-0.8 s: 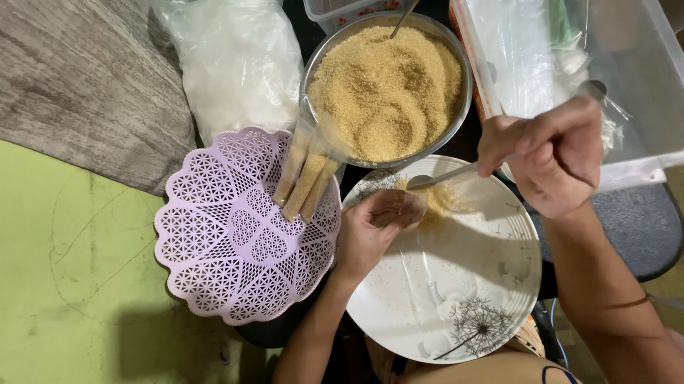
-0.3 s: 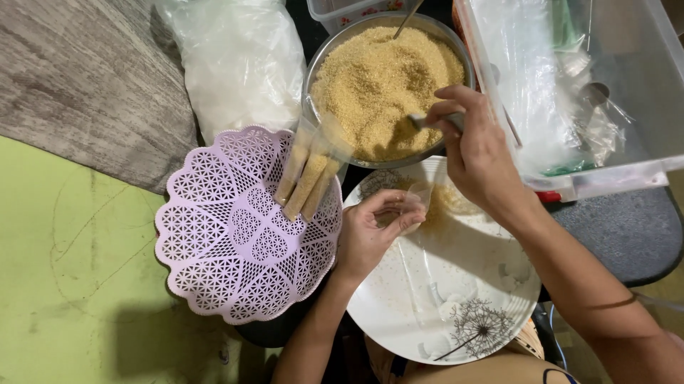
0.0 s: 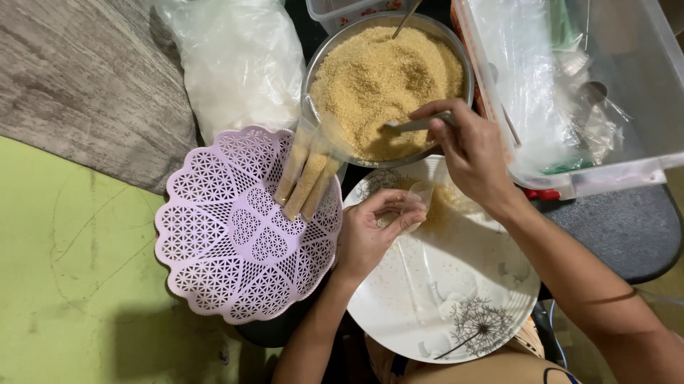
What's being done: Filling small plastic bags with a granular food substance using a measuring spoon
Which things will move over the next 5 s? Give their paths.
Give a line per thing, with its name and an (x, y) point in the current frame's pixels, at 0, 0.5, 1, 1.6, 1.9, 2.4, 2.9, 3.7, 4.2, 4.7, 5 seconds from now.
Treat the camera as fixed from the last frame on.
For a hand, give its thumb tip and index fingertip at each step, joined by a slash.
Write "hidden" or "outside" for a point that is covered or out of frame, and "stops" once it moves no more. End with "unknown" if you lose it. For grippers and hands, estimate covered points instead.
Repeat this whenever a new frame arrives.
grey measuring spoon: (417, 125) (426, 119) (464, 123) (472, 138) (473, 142) (475, 160) (412, 132) (459, 126) (473, 136) (473, 141) (473, 154)
right hand: (431, 123)/(420, 116) (457, 97)/(450, 98) (521, 73)/(494, 84) (530, 95)/(492, 88) (528, 109)/(503, 109) (540, 144)/(512, 138) (425, 121)/(408, 117) (533, 77)/(476, 89) (549, 89)/(484, 100) (542, 107)/(495, 111) (545, 130)/(503, 132)

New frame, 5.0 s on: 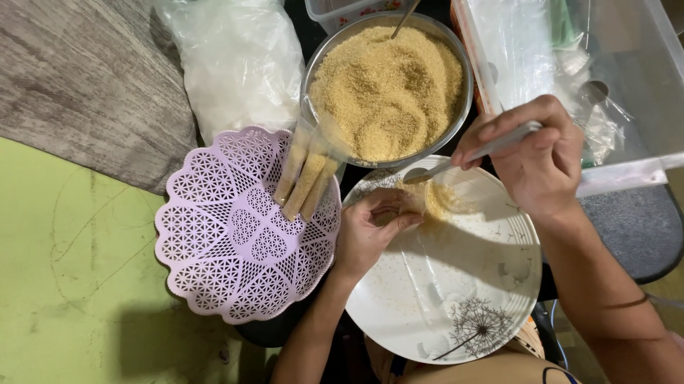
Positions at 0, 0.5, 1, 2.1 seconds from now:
grey measuring spoon: (471, 155) (421, 118) (424, 114) (469, 138)
right hand: (544, 131)/(502, 132) (438, 118)/(419, 108) (479, 88)/(443, 95) (546, 95)/(494, 108)

